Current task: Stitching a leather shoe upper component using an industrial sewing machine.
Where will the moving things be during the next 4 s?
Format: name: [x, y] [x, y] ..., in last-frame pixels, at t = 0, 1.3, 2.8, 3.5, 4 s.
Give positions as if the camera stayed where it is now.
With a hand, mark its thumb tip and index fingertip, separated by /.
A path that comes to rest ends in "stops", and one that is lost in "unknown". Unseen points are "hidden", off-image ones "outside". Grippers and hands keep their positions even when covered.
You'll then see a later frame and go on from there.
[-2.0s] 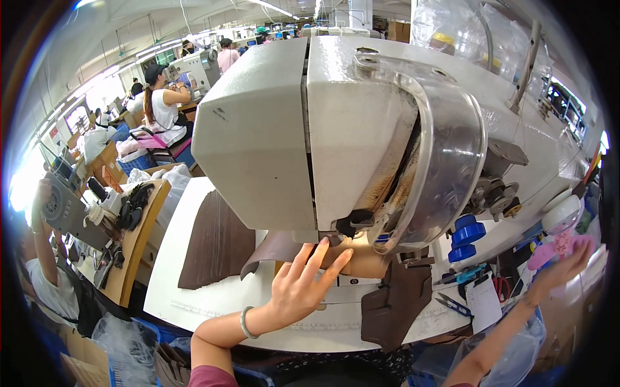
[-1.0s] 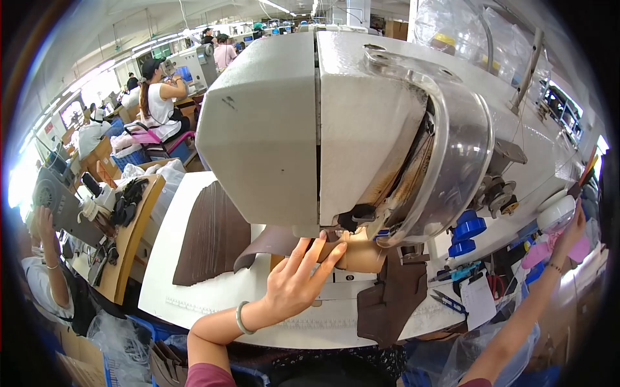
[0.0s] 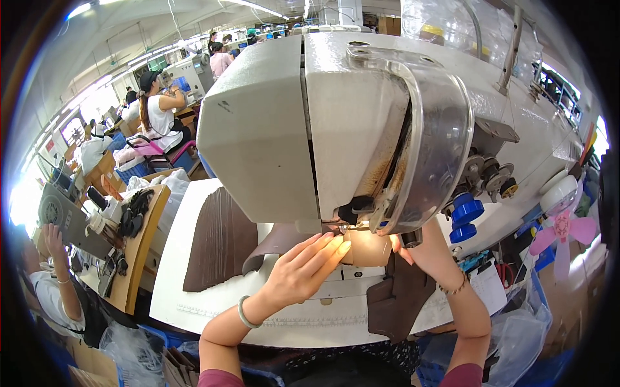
brown leather shoe upper with stitched strip: [353, 248] [350, 249] [340, 235] [330, 233] [265, 238]
left hand: [325, 263]/[339, 244] [328, 259]/[343, 251] [319, 244]/[322, 241] [314, 249]/[321, 240] [304, 220]/[309, 211]
right hand: [392, 228]/[394, 231] [376, 263]/[367, 259] [381, 246]/[382, 243] [381, 243]/[382, 247] [369, 237]/[370, 229]

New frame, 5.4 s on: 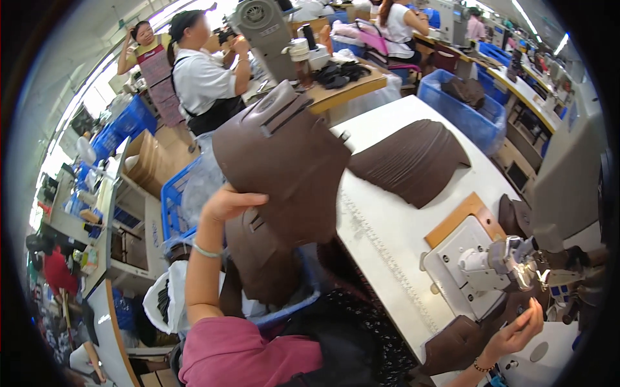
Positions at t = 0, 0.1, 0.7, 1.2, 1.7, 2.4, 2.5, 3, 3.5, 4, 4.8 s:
brown leather shoe upper with stitched strip: [283, 169] [248, 185] [261, 239] [261, 239] [261, 239] hidden hidden hidden hidden hidden hidden
brown leather shoe upper with round emblem: [504, 314] [504, 314] [504, 314] [504, 314] [501, 324] [488, 330] [489, 333] [508, 342] [483, 320] stops
brown leather strip: hidden hidden hidden hidden hidden [430, 220] [429, 244] [441, 247] [426, 300] [453, 316] [457, 317]
left hand: [260, 204]/[271, 176] [224, 225]/[240, 199] [243, 253]/[230, 270] [245, 247]/[229, 255] [416, 172]/[411, 164] [464, 199]/[469, 182] [457, 236]/[465, 216] [455, 216]/[477, 219] [446, 254]/[466, 241] [440, 286]/[484, 296] [456, 280]/[490, 284]
right hand: [530, 313]/[533, 302] [530, 312]/[534, 301] [535, 314]/[540, 302] [538, 316]/[543, 306] [530, 303]/[540, 305] [520, 310]/[538, 312] [525, 314]/[533, 313] [531, 318]/[532, 315] [511, 297]/[514, 304] [510, 293]/[511, 296] [508, 299]/[513, 289]

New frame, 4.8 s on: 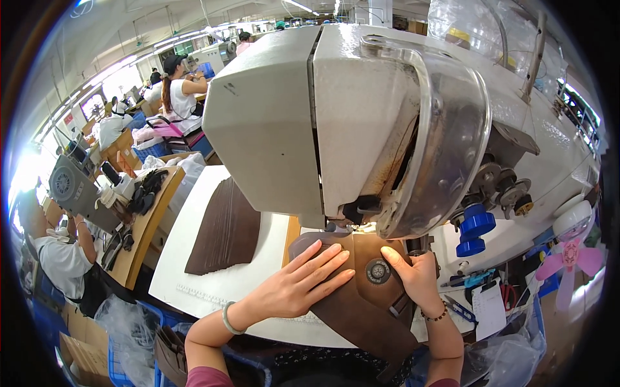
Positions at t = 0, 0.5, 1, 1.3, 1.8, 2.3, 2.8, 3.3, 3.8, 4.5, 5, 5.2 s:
left hand: [318, 290]/[347, 268] [312, 295]/[350, 264] [312, 291]/[354, 260] [311, 289]/[353, 260] [312, 289]/[353, 262] [310, 287]/[351, 257] [315, 292]/[350, 258] [321, 283]/[339, 269] [319, 287]/[338, 270] [328, 286]/[342, 268] [338, 279]/[344, 274] [338, 283]/[346, 276]
right hand: [385, 255]/[384, 242] [388, 248]/[389, 240] [391, 250]/[390, 244] [392, 249]/[388, 245] [394, 256]/[390, 250] [392, 250]/[388, 245] [382, 261]/[387, 243] [381, 276]/[396, 259] [377, 276]/[371, 254] [378, 271]/[375, 240] [385, 263]/[384, 244] [389, 260]/[389, 250]

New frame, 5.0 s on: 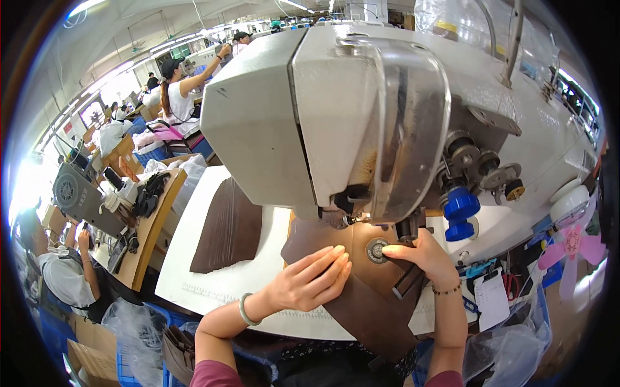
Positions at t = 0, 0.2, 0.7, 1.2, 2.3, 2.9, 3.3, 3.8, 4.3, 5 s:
brown leather shoe upper with round emblem: [382, 273] [383, 275] [385, 264] [385, 260] [387, 257] [395, 264] [401, 263] [406, 263] [400, 277] [383, 277]
brown leather strip: [349, 298] [350, 299] [355, 289] [354, 280] [357, 282] [360, 283] [362, 275] [367, 276] [361, 285] [338, 286]
left hand: [337, 271]/[343, 266] [337, 275]/[344, 268] [336, 266]/[345, 258] [336, 257]/[345, 247] [340, 267]/[349, 253] [342, 264]/[352, 257] [339, 259]/[353, 243] [337, 264]/[351, 241] [334, 275]/[351, 247] [327, 271]/[344, 246]
right hand: [384, 254]/[382, 236] [387, 252]/[388, 241] [398, 249]/[395, 224] [411, 234]/[403, 215] [397, 235]/[394, 228] [413, 237]/[406, 223] [416, 226]/[404, 220] [420, 226]/[411, 208] [404, 239]/[404, 227] [389, 252]/[392, 231]

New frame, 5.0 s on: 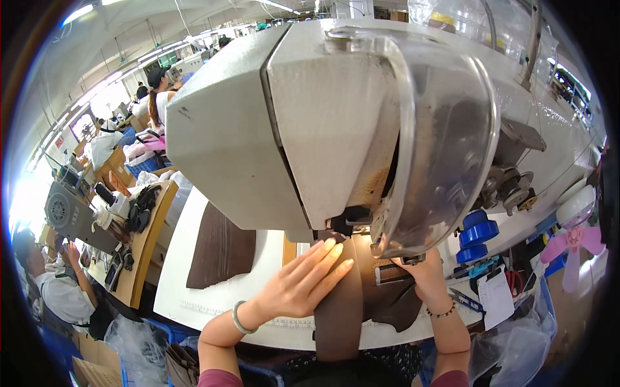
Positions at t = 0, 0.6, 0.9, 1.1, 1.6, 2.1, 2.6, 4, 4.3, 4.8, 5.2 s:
brown leather shoe upper with round emblem: [386, 285] [376, 290] [376, 290] [377, 290] [376, 289] [380, 287] [374, 281] [379, 272] [378, 272] [369, 277] [372, 283]
brown leather strip: [339, 300] [329, 303] [330, 301] [331, 303] [330, 306] [331, 304] [324, 296] [327, 288] stops
left hand: [327, 285]/[344, 259] [329, 297]/[343, 276] [329, 298]/[344, 277] [328, 296]/[344, 277] [329, 295]/[343, 277] [329, 291]/[344, 275] [324, 289]/[343, 271] [324, 278]/[343, 259] [324, 278]/[345, 254] [323, 284]/[339, 262] [321, 290]/[341, 269]
right hand: [390, 260]/[392, 237] [386, 273]/[377, 258] [386, 273]/[380, 253] [385, 273]/[381, 254] [389, 270]/[383, 254] [391, 270]/[388, 249] [389, 261]/[388, 238] [402, 243]/[408, 221] [414, 238]/[412, 217] [385, 256]/[384, 244] [387, 260]/[388, 249]

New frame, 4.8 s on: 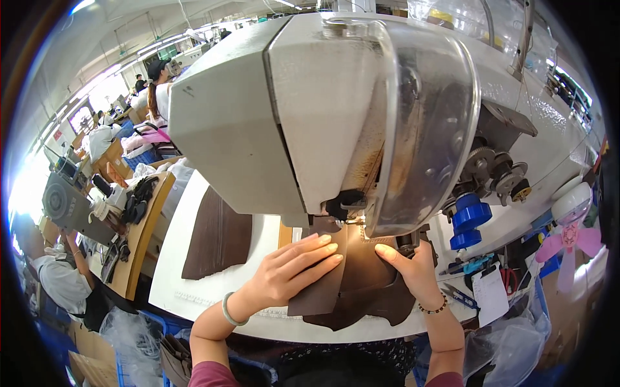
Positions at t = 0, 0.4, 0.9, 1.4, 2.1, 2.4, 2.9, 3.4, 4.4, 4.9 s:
brown leather shoe upper with round emblem: [364, 271] [367, 277] [367, 267] [361, 277] [364, 271] [364, 274] [348, 276] [347, 284] [349, 284] [350, 278]
brown leather strip: [320, 273] [323, 276] [325, 266] [323, 262] [328, 249] [330, 250] [328, 244] [327, 246] [331, 248] [331, 244]
left hand: [318, 276]/[335, 254] [316, 282]/[337, 262] [318, 271]/[337, 247] [319, 284]/[335, 267] [312, 269]/[335, 251] [312, 267]/[336, 246] [310, 263]/[332, 253] [311, 265]/[333, 254] [308, 269]/[337, 258] [309, 259]/[335, 246]
right hand: [381, 250]/[381, 239] [383, 254]/[384, 243] [382, 244]/[390, 225] [382, 249]/[390, 227] [410, 227]/[402, 212] [420, 222]/[407, 213] [382, 267]/[379, 259] [369, 273]/[361, 262] [369, 277]/[359, 264] [375, 270]/[364, 254]

